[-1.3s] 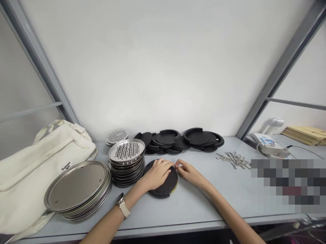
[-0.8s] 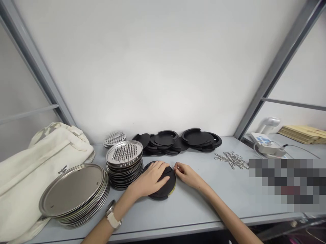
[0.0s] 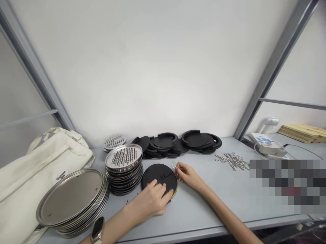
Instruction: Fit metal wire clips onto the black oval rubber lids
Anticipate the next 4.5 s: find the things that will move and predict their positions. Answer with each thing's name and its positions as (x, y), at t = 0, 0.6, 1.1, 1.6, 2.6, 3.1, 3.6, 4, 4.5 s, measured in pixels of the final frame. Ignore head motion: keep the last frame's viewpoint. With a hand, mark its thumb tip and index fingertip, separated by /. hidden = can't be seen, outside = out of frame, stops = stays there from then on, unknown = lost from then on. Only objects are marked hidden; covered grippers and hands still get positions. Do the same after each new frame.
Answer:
black oval rubber lid with red sticker: (159, 181) (170, 190) (173, 195) stops
left hand: (167, 204)/(174, 191) (199, 205)/(202, 196) (172, 163)/(174, 164) (174, 165)/(175, 167) (173, 168)/(174, 169) (173, 167)/(174, 170) (173, 167)/(175, 171) (172, 168)/(175, 170) (171, 169)/(174, 170)

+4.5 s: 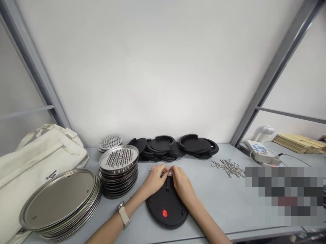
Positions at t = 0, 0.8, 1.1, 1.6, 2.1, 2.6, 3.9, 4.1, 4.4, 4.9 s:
left hand: (167, 173)/(169, 174) (168, 172)/(169, 176) (167, 171)/(169, 175) (174, 190)/(171, 177) (173, 195)/(171, 176) (173, 196)/(171, 177) (173, 195)/(168, 178) (173, 195)/(169, 178) (167, 174)/(168, 174) (168, 175)/(171, 177)

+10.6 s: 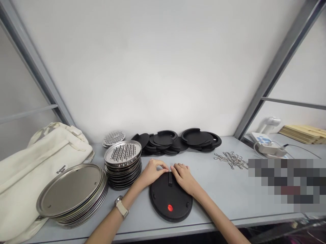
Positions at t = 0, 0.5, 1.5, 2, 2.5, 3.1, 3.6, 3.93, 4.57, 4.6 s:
left hand: (168, 170)/(169, 171) (168, 169)/(169, 171) (168, 169)/(170, 171) (168, 170)/(170, 171) (169, 170)/(169, 172) (169, 168)/(170, 168) (170, 169)/(171, 171) (171, 169)/(172, 171) (169, 171)/(176, 170) (169, 171)/(176, 170)
right hand: (172, 167)/(173, 173) (174, 167)/(171, 171) (175, 169)/(169, 171) (175, 168)/(171, 171) (173, 167)/(174, 173) (173, 167)/(173, 172) (175, 169)/(174, 171) (178, 174)/(175, 171) stops

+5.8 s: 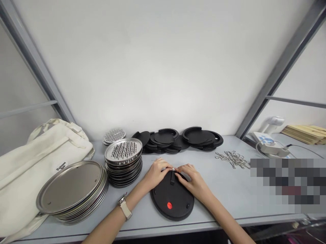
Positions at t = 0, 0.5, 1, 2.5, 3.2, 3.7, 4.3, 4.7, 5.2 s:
right hand: (178, 174)/(176, 174) (180, 173)/(178, 175) (181, 171)/(177, 173) (180, 171)/(175, 172) (180, 171)/(174, 170) (180, 170)/(174, 169) (180, 171)/(174, 169) (178, 175)/(172, 164) (180, 172)/(174, 170)

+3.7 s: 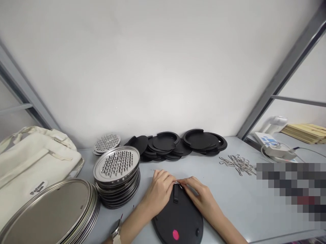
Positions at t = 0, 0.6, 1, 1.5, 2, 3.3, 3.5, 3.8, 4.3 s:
black oval rubber lid with red sticker: (177, 216) (177, 216) (177, 216) (177, 216) (177, 216) (177, 216) (177, 216) (177, 216) (173, 206)
left hand: (173, 182)/(177, 184) (172, 182)/(174, 185) (175, 184)/(179, 186) (174, 184)/(177, 186) (174, 184)/(176, 189) (175, 183)/(175, 190) (175, 184)/(177, 187) (180, 193)/(182, 193) (186, 243)/(206, 236)
right hand: (185, 186)/(178, 184) (186, 187)/(178, 184) (183, 192)/(176, 178) (185, 188)/(178, 186) (186, 187)/(178, 187) (186, 187)/(180, 191) (186, 187)/(180, 187) (188, 186)/(184, 188) (189, 186)/(187, 188)

